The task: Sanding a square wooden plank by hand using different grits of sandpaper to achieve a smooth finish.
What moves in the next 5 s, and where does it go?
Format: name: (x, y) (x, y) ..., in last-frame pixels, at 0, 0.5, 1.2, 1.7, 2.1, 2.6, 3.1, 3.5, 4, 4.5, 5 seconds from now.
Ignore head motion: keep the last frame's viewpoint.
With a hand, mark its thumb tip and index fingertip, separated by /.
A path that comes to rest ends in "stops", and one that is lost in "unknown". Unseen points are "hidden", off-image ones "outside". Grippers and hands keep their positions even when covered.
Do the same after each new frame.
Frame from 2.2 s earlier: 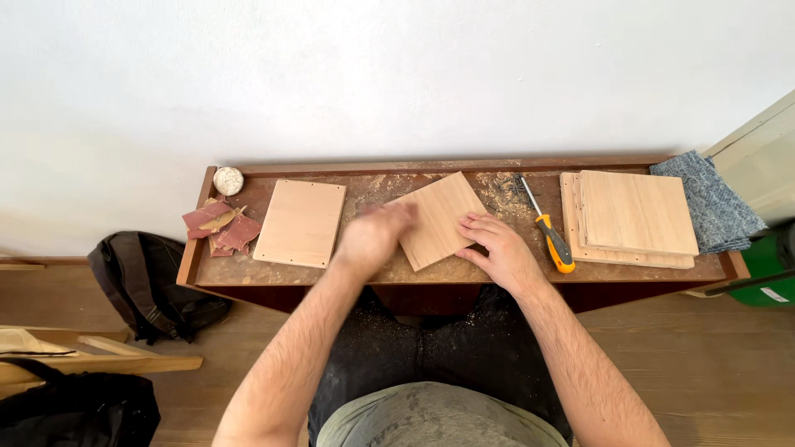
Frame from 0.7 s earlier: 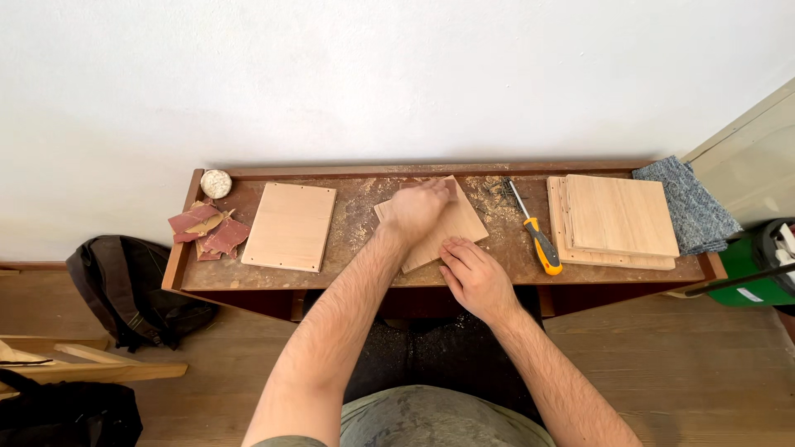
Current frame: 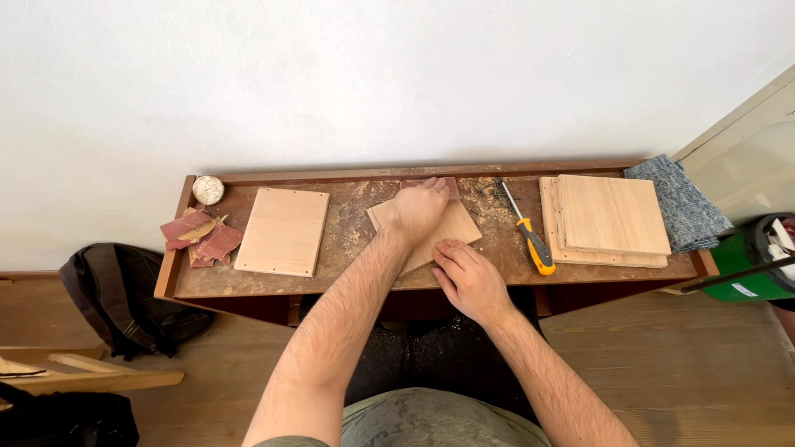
reddish-brown sandpaper piece: (434, 187) (436, 196) (432, 192) (424, 191) (438, 216) (427, 218) (405, 216) (402, 226) (402, 243) (404, 262) (397, 258)
left hand: (442, 201)/(445, 193) (448, 209)/(448, 208) (443, 199)/(447, 195) (435, 203)/(436, 203) (440, 232)/(452, 228) (439, 235)/(441, 230) (409, 225)/(420, 222) (413, 236)/(423, 231) (407, 259)/(415, 255) (408, 277)/(418, 269) (408, 264)/(418, 258)

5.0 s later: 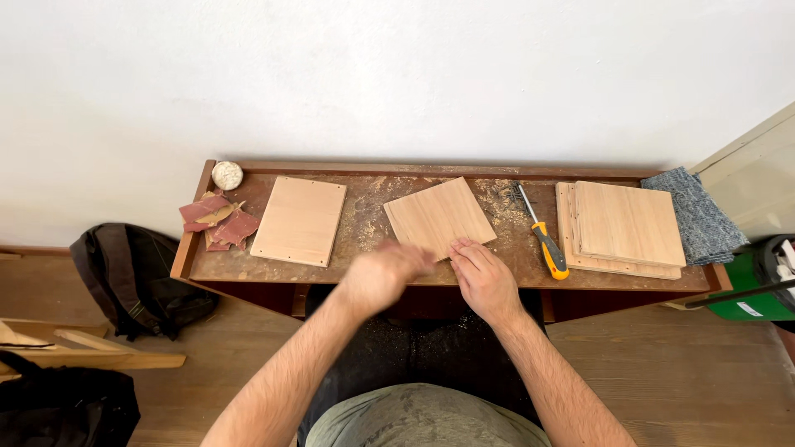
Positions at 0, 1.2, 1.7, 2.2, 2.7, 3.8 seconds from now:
reddish-brown sandpaper piece: (410, 256) (419, 230) (432, 220) (432, 216) (445, 210) (449, 187)
left hand: (421, 263)/(430, 258) (427, 245)/(434, 240) (443, 230)/(446, 226) (440, 225)/(445, 224) (450, 225)/(456, 223) (459, 201)/(461, 198)

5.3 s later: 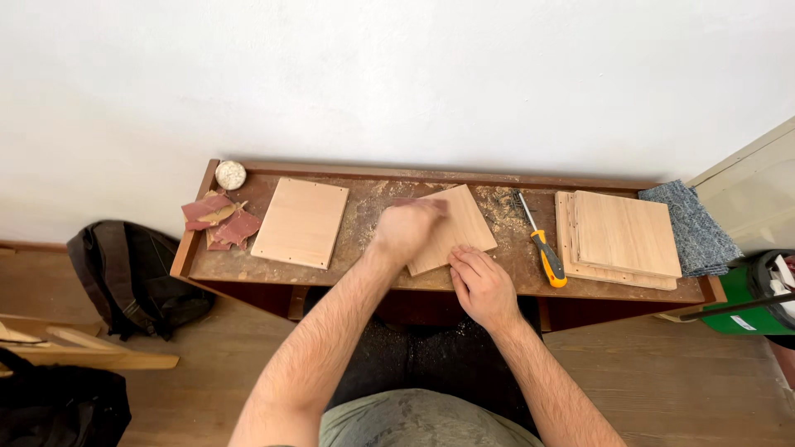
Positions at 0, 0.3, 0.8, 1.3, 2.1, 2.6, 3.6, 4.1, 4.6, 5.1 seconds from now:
reddish-brown sandpaper piece: (422, 205) (406, 207) (400, 214) (401, 237) (422, 261) (412, 233) (433, 214) (449, 201) (452, 195) (444, 198)
left hand: (438, 214)/(438, 214) (412, 219)/(416, 214) (406, 224)/(410, 225) (408, 245)/(415, 244) (426, 269)/(430, 268) (417, 242)/(425, 239) (444, 224)/(446, 222) (459, 209)/(462, 209) (458, 203)/(461, 202) (451, 207)/(454, 207)

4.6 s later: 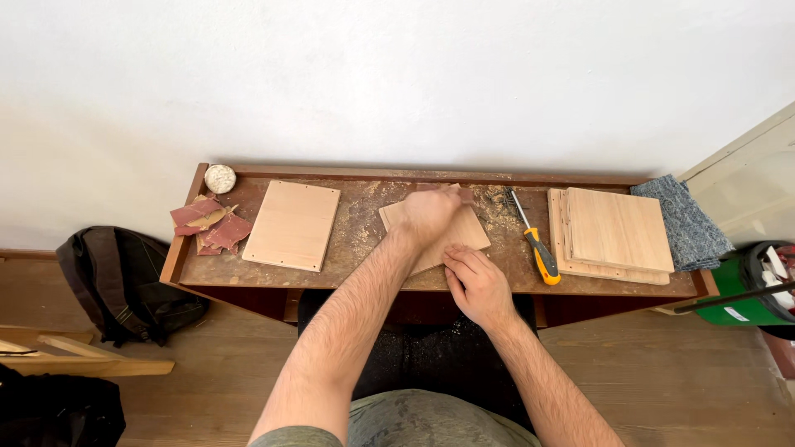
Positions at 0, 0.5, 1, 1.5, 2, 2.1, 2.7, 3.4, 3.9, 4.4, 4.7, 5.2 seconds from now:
reddish-brown sandpaper piece: (447, 194) (439, 196) (416, 205) (395, 212) (401, 208) (418, 215) (402, 208) (417, 226) (405, 231) (400, 251) (398, 240) (398, 230)
left hand: (453, 201)/(455, 200) (446, 205)/(449, 205) (422, 219)/(424, 217) (406, 223)/(410, 221) (412, 219)/(413, 216) (429, 225)/(430, 224) (411, 220)/(414, 219) (426, 235)/(427, 234) (419, 241)/(420, 240) (412, 262)/(416, 260) (405, 250)/(411, 245) (405, 239)/(407, 235)

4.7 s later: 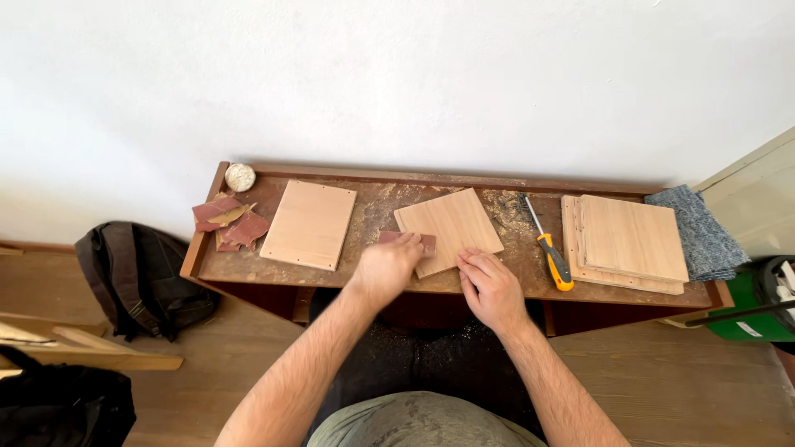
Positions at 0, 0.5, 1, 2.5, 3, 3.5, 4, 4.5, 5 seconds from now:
reddish-brown sandpaper piece: (410, 242) (410, 232) (411, 211) (478, 254) (482, 242) (471, 232) (492, 248) (482, 254) (474, 245)
left hand: (417, 252)/(423, 248) (417, 241)/(419, 238) (423, 220)/(420, 218) (417, 293)/(414, 227) (421, 288)/(413, 227) stops
right hand: (460, 270)/(454, 263) (461, 269)/(456, 264) (459, 270)/(454, 264) (447, 273)/(446, 263) (453, 263)/(455, 252) (451, 252)/(449, 243) (466, 267)/(463, 261) (460, 273)/(457, 267) (458, 264)/(453, 260)

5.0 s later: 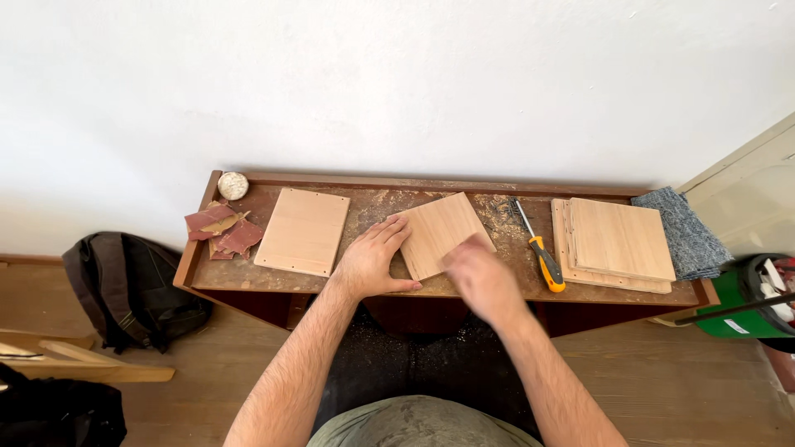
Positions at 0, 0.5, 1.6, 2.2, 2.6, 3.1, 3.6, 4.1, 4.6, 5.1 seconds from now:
reddish-brown sandpaper piece: (467, 250) (470, 221) (454, 204) (477, 218) (465, 255) (467, 253) (482, 251) (488, 254) (493, 246) (481, 231)
right hand: (451, 269)/(446, 265) (451, 236)/(448, 229) (428, 219)/(430, 216) (451, 232)/(449, 226) (438, 284)/(437, 276) (445, 281)/(441, 276) (455, 275)/(453, 267) (460, 271)/(459, 262) (465, 264)/(461, 254) (449, 244)/(449, 236)

